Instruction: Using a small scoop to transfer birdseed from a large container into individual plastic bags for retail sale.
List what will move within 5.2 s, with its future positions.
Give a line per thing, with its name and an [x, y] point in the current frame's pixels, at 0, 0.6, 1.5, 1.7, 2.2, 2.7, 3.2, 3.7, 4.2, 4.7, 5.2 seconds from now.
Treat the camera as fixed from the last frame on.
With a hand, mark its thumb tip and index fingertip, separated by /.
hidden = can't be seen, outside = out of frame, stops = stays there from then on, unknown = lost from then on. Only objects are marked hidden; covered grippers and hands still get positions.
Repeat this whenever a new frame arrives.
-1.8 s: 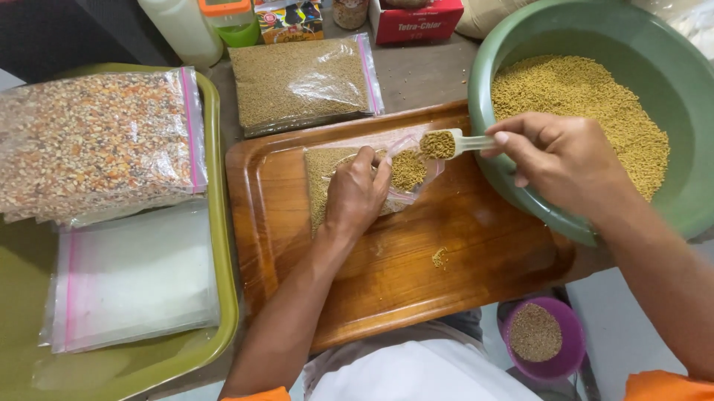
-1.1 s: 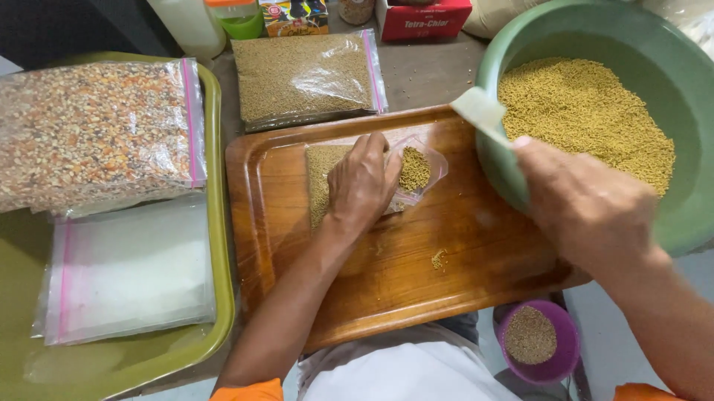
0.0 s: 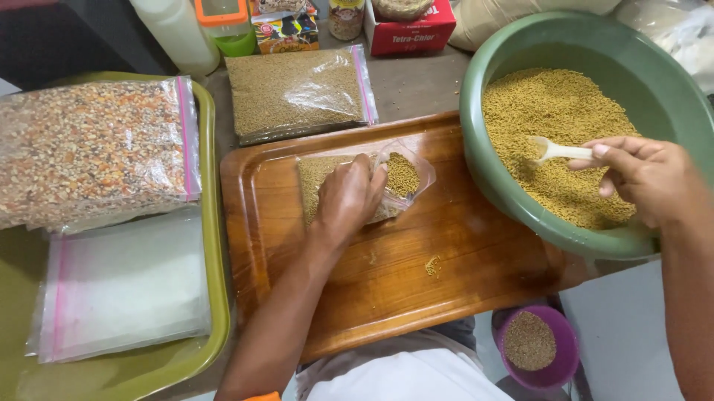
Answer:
small white plastic scoop: [557, 150] [546, 123] [434, 153] [436, 152] [526, 117] [544, 157] [574, 141] [530, 123] [453, 143] [436, 145] [563, 113]
left hand: [381, 166]/[374, 184] [380, 162]/[376, 180] [378, 165]/[374, 180] [376, 165]/[374, 180] [389, 153]/[389, 131] [388, 156]/[377, 148] [374, 167]/[375, 162] [377, 165]/[376, 162] [378, 166]/[378, 163] [377, 166]/[376, 163] [416, 187]/[399, 186]
right hand: [594, 149]/[583, 150] [599, 126]/[584, 124] [462, 177]/[457, 159] [484, 174]/[457, 163] [543, 131]/[536, 123] [567, 154]/[551, 157] [621, 145]/[609, 147] [587, 121]/[569, 123] [489, 143]/[476, 139] [462, 167]/[456, 150] [573, 123]/[575, 127]

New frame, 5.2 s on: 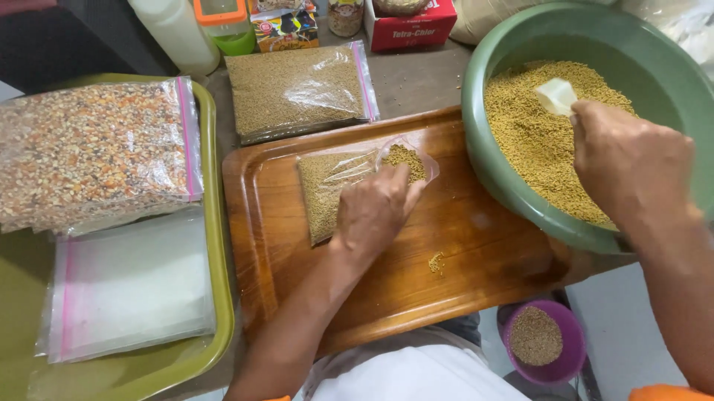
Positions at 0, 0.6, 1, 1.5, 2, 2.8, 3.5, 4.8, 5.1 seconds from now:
small white plastic scoop: [566, 105] [578, 160] [569, 155] [581, 120] [465, 146] [435, 156] [554, 121] [588, 115] [510, 131]
left hand: [417, 182]/[400, 181] [403, 167]/[388, 169] [385, 156]/[380, 163] [373, 155]/[378, 173] [374, 156]/[378, 173] [383, 161]/[375, 165] [376, 139]/[387, 146] [381, 156]/[376, 165] [378, 157]/[376, 164]
right hand: [576, 115]/[578, 118] [600, 156]/[594, 161] [610, 151]/[596, 154] [639, 122]/[620, 120] [507, 141]/[492, 145] [481, 186]/[459, 170] [573, 126]/[568, 121] [649, 114]/[628, 115] [563, 123]/[540, 127]

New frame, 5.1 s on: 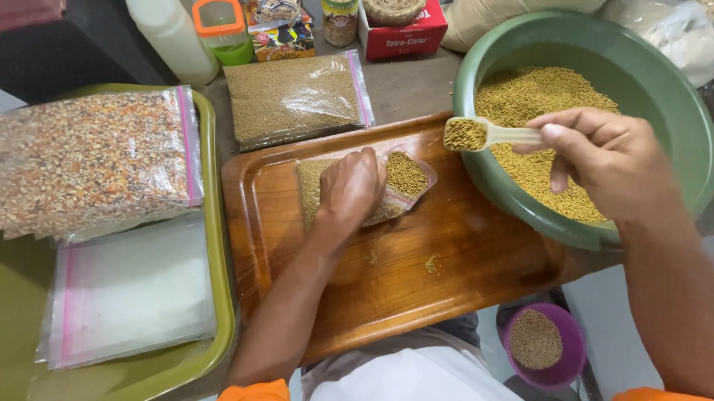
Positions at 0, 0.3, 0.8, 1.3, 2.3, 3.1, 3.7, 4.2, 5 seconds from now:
small white plastic scoop: [496, 135] [453, 148] [433, 154] [450, 162] hidden hidden [532, 164] [549, 165] [567, 157]
left hand: [372, 162]/[370, 170] [369, 163]/[371, 173] [368, 165]/[371, 178] [384, 155]/[377, 140] [391, 154]/[394, 158] [386, 153]/[373, 140] [372, 166]/[367, 146] [388, 174]/[379, 159] [396, 151]/[391, 162]
right hand: [546, 127]/[525, 131] [492, 148]/[478, 147] [458, 170]/[455, 157] [483, 199]/[459, 184] [433, 202]/[426, 204] [432, 203]/[430, 210] [552, 174]/[549, 151] [583, 160]/[584, 165] [607, 150]/[602, 154]

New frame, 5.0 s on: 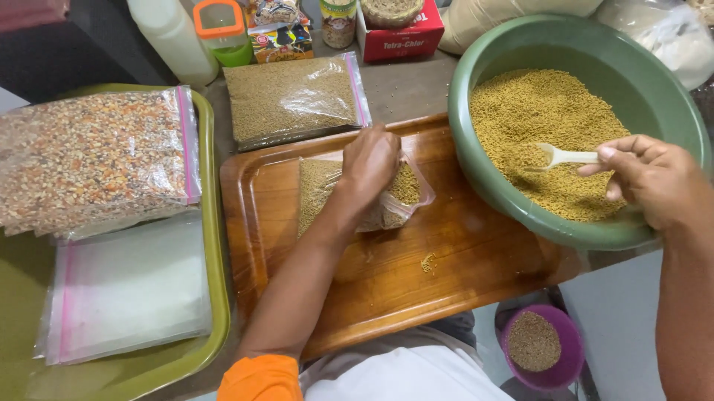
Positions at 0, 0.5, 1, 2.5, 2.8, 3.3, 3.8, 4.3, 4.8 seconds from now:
small white plastic scoop: [561, 157] [563, 131] [460, 144] [567, 137] [538, 158] [568, 141] [522, 126] [444, 152] [422, 160]
left hand: [393, 151]/[388, 162] [373, 160]/[373, 169] [370, 159]/[371, 168] [391, 147]/[396, 156] [383, 149]/[389, 152] [383, 149]/[385, 160] [378, 146]/[382, 158] [378, 147]/[381, 162] [385, 156]/[381, 162]
right hand: [600, 150]/[595, 154] [615, 127]/[612, 133] [502, 136]/[498, 142] [580, 138]/[584, 146] [562, 149]/[556, 157] [615, 136]/[614, 143] [577, 111]/[571, 122] [475, 150]/[472, 148] [467, 187]/[443, 173]

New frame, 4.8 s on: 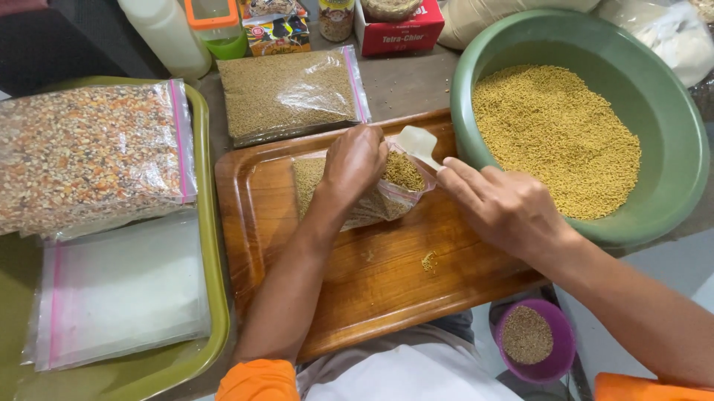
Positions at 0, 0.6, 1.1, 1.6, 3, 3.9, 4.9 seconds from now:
small white plastic scoop: [426, 155] [570, 156] [564, 161] [561, 175] [561, 175] [561, 175] [528, 141]
left hand: [385, 151]/[381, 156] [355, 158]/[349, 144] [353, 165]/[347, 152] [397, 150]/[400, 152] [405, 154]/[401, 156] [367, 168]/[362, 155] [393, 162]/[385, 164]
right hand: [471, 183]/[447, 168] [584, 151]/[591, 160] [590, 162]/[593, 171] [441, 233]/[438, 203] [409, 209]/[405, 211] [440, 209]/[435, 195] [546, 143]/[552, 162]

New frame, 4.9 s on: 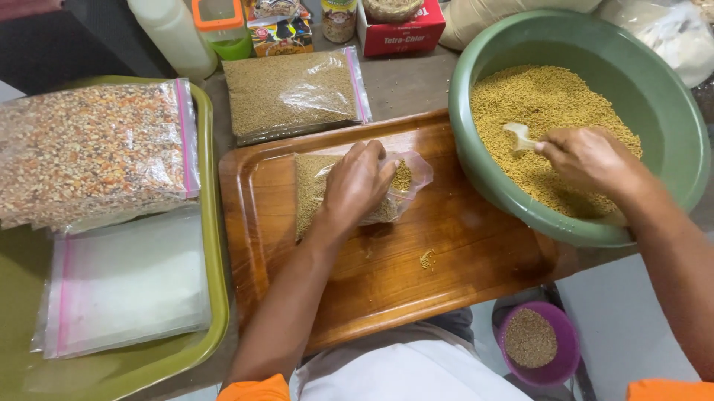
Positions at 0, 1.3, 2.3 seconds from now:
small white plastic scoop: [528, 143] [549, 130] [425, 166]
left hand: [392, 162]/[385, 165] [381, 199]/[420, 153] [396, 212]/[393, 145]
right hand: [545, 144]/[551, 164] [582, 134]/[563, 156] [440, 177]/[458, 190]

